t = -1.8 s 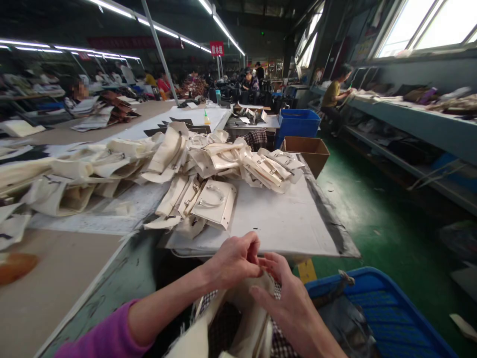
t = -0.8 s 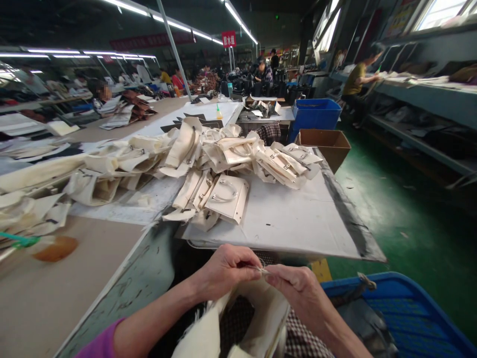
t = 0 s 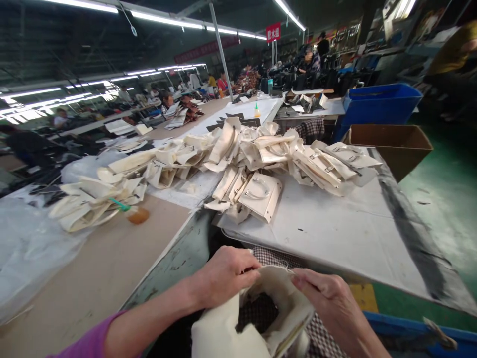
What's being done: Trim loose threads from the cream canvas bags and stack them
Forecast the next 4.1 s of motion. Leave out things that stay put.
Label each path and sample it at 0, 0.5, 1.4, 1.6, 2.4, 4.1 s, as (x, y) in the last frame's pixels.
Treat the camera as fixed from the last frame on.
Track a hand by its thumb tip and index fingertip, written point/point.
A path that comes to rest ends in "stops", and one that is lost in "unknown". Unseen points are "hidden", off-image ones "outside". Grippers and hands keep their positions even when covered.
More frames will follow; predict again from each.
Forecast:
cream canvas bag: (252, 316) (248, 327) (287, 325) (281, 331) (264, 302) (267, 298)
left hand: (258, 273)/(264, 278) (268, 276)/(258, 277) (264, 315)/(242, 352) (257, 291)/(241, 300) (253, 269)/(257, 263) (257, 254)/(260, 256)
right hand: (294, 277)/(288, 291) (292, 279)/(285, 287) (264, 241)/(256, 241) (246, 264)/(240, 267) (279, 297)/(272, 279) unknown

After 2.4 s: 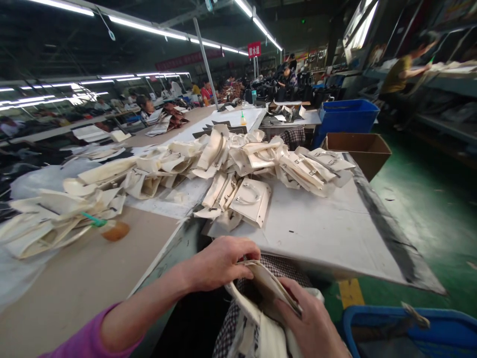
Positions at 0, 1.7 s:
left hand: (252, 274)/(256, 267) (255, 259)/(257, 261)

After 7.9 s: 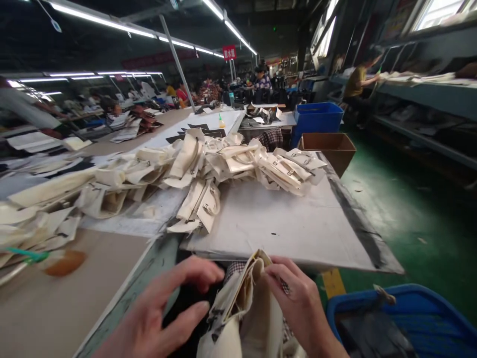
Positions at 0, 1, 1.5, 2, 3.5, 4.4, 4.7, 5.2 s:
cream canvas bag: (246, 313) (252, 313) (252, 311) (250, 310) (246, 347) (233, 318) (220, 310) (229, 313)
left hand: (223, 300)/(230, 270) (263, 269)/(263, 274) (262, 268)/(260, 274) (263, 266)/(258, 260) (223, 327)/(229, 311) (214, 280)/(218, 283) (200, 272)/(208, 277) (223, 280)/(224, 271)
right hand: (271, 276)/(264, 279) (273, 277)/(271, 275) (273, 275)/(272, 276) (273, 273)/(273, 269) (267, 269)/(252, 258) (263, 260)/(254, 258) (256, 263)/(247, 264) (259, 266)/(248, 267)

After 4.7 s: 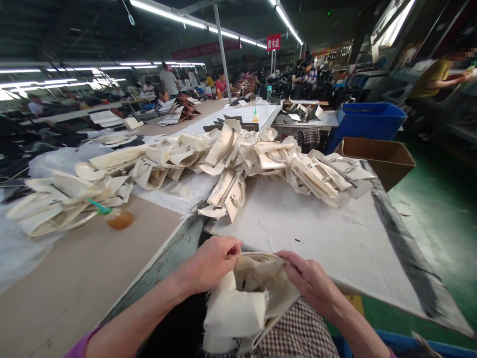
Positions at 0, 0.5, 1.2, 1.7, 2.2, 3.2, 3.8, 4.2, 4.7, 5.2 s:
cream canvas bag: (247, 300) (255, 305) (254, 302) (259, 306) (258, 308) (252, 314) (257, 310) (259, 305) (259, 308) (259, 300)
left hand: (232, 258)/(239, 266) (252, 272)/(254, 264) (259, 258)/(257, 266) (275, 269)/(276, 268) (273, 278)/(277, 281) (253, 282)/(259, 274) (251, 269)/(251, 273) (257, 265)/(254, 274) (257, 266)/(254, 276) (259, 263)/(258, 271)
right hand: (286, 266)/(274, 263) (290, 270)/(276, 266) (290, 271)/(274, 263) (295, 272)/(280, 269) (294, 282)/(277, 282) (277, 269)/(269, 274) (281, 269)/(276, 276) (285, 277)/(278, 270) (280, 268)/(277, 277) (287, 269)/(279, 261)

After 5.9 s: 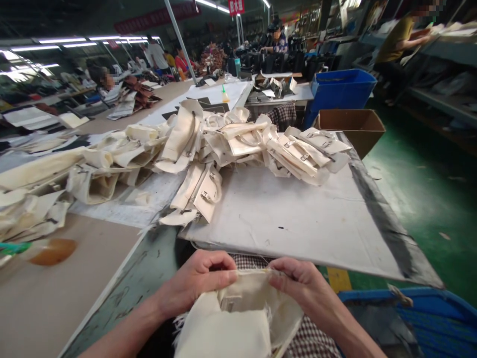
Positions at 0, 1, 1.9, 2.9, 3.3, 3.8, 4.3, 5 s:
cream canvas bag: (240, 316) outside outside outside outside outside outside outside
left hand: (238, 275)/(236, 285) (248, 303)/(244, 309) (228, 287)/(221, 303) (230, 319)/(242, 317) (245, 328)/(245, 320) (262, 328)/(269, 324) (253, 324)/(256, 322) outside/(243, 352)
right hand: (267, 277)/(263, 280) (254, 305)/(251, 318) (264, 295)/(249, 269) outside/(256, 333) outside/(260, 346) outside outside outside/(217, 340)

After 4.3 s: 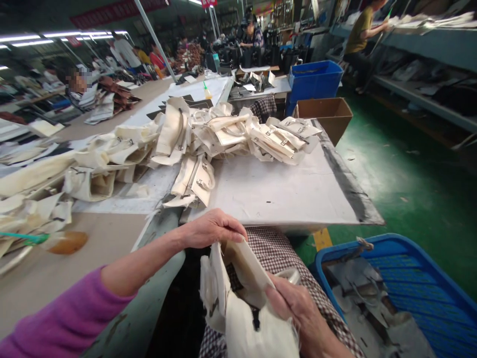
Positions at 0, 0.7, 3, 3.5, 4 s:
cream canvas bag: (246, 301) (232, 306) (227, 274) (243, 278) (239, 269)
left hand: (243, 240)/(246, 243) (234, 254)/(238, 255) (212, 251)/(213, 263) (232, 247)/(233, 259) (231, 245)/(231, 255)
right hand: (268, 287)/(252, 277) (234, 264)/(221, 256) (292, 211)/(291, 209) (271, 235)/(270, 239) (270, 231)/(272, 238)

